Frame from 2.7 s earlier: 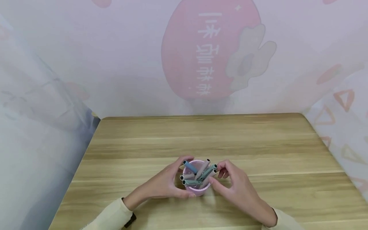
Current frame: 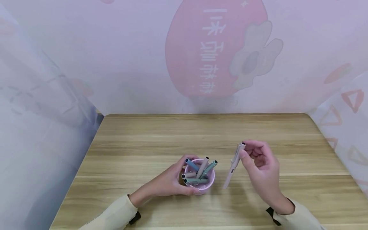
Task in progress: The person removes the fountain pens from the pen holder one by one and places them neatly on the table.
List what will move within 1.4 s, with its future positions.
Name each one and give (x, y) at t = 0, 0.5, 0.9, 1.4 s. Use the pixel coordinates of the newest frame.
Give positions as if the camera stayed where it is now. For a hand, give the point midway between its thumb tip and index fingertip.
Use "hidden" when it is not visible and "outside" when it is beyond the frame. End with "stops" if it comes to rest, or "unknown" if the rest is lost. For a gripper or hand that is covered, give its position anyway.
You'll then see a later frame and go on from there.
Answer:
right hand: (236, 148) (226, 145) (222, 147) (219, 149)

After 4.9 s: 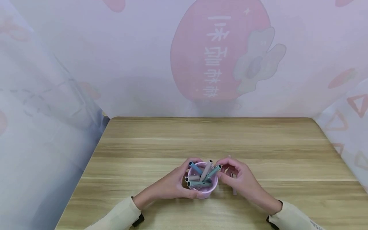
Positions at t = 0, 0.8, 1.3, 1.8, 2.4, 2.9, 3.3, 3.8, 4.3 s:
mint green fountain pen: (212, 174) (213, 174) (220, 171) (230, 167) (236, 168) (241, 167) (242, 169) (242, 171) (242, 172)
right hand: (209, 170) (213, 168) (221, 162) (230, 153) (231, 150) (235, 150) (235, 150) (233, 153) (233, 155)

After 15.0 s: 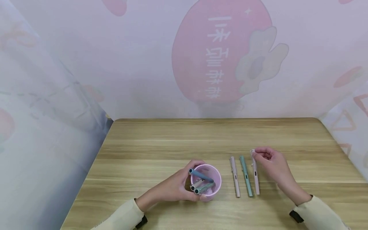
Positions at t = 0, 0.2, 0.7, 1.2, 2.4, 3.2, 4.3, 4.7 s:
pale pink fountain pen: (255, 172) (255, 173) (254, 176) (254, 176) (256, 175) (255, 176) (251, 162) (251, 162)
right hand: (246, 151) (245, 153) (245, 156) (244, 158) (244, 163) (246, 160) (235, 152) (226, 155)

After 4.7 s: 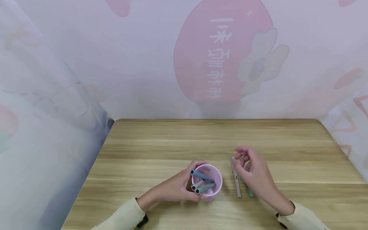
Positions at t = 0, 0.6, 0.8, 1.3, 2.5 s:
right hand: (227, 155) (216, 162) (214, 163) (205, 169) (192, 176)

